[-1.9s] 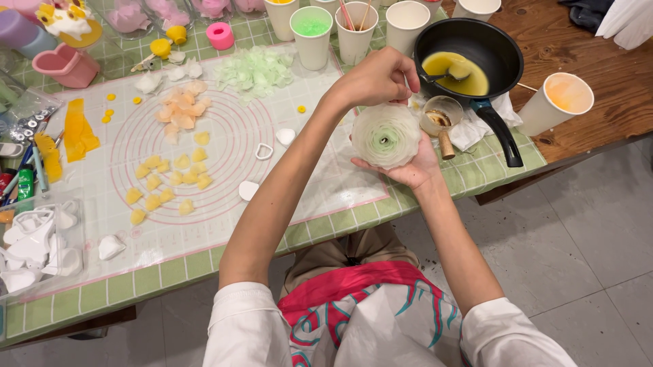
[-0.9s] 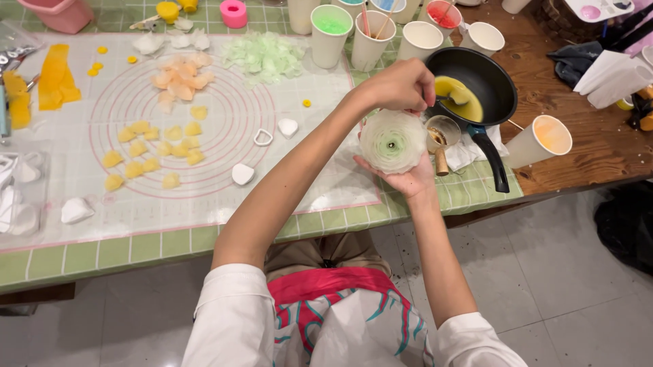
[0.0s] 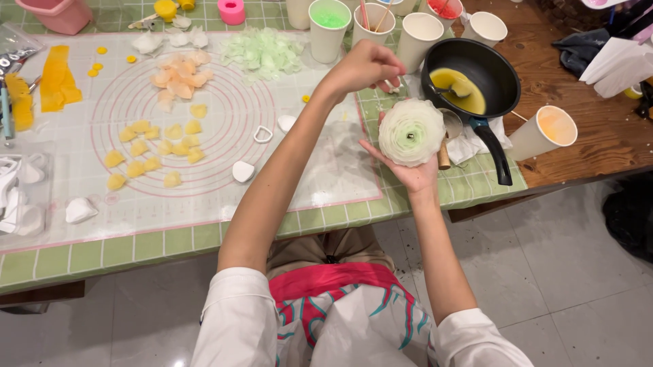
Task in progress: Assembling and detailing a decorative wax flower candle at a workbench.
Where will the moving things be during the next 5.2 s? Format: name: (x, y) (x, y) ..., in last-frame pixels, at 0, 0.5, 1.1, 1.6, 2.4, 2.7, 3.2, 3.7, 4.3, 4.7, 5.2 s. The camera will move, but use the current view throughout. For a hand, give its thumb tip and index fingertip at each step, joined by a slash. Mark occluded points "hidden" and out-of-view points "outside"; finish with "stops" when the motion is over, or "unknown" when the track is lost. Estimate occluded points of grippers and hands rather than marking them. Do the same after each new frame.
white and green wax flower candle: (411, 133) (393, 105) (381, 93) (363, 93) (362, 100) (361, 101) (369, 101) stops
left hand: (396, 71)/(401, 74) (354, 69)/(362, 66) (354, 90)/(357, 90) (333, 78)/(341, 76) (335, 80)/(337, 89) (335, 81)/(336, 81) (346, 89)/(346, 78) (348, 89)/(350, 78) (349, 90)/(352, 76) (346, 88)/(350, 77) (350, 95)/(353, 78)
right hand: (430, 121)/(406, 103) (409, 97)/(380, 82) (397, 85)/(373, 65) (383, 87)/(355, 76) (404, 79)/(356, 72) (403, 81)/(356, 74) (406, 84)/(366, 75) stops

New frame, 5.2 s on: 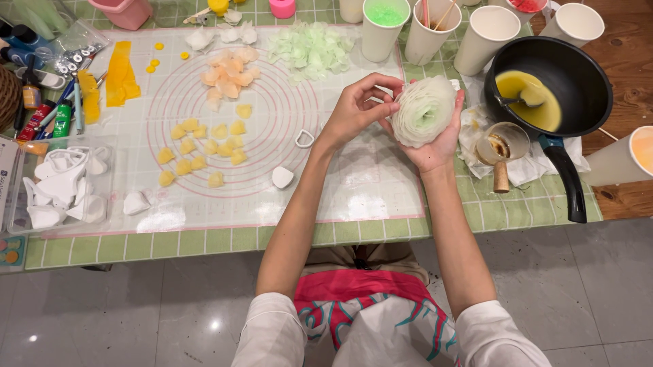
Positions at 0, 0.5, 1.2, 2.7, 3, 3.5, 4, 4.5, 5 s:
white and green wax flower candle: (422, 111) (422, 112) (437, 121) (405, 115) (403, 117) (398, 118) (404, 112) (427, 97) (403, 96)
left hand: (397, 106)/(402, 85) (393, 102)/(399, 84) (407, 129)/(421, 101) (388, 87)/(385, 79) (386, 88)/(385, 80) (388, 84)/(388, 82) (372, 71)/(379, 72) (387, 83)/(377, 66) (387, 82)/(395, 68)
right hand: (464, 90)/(415, 78) (465, 92)/(414, 79) (470, 95)/(432, 92) (458, 89)/(396, 83) (455, 87)/(392, 85) (453, 87)/(387, 85) (437, 90)/(394, 82) (450, 95)/(427, 75) (438, 91)/(420, 65)

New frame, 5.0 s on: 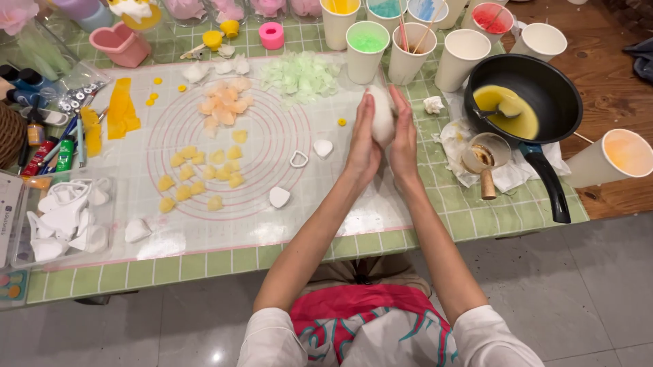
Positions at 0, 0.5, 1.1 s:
left hand: (365, 102)/(372, 89) (346, 96)/(375, 83) (356, 101)/(382, 87)
right hand: (410, 107)/(394, 86) (388, 124)/(424, 82) (380, 121)/(423, 72)

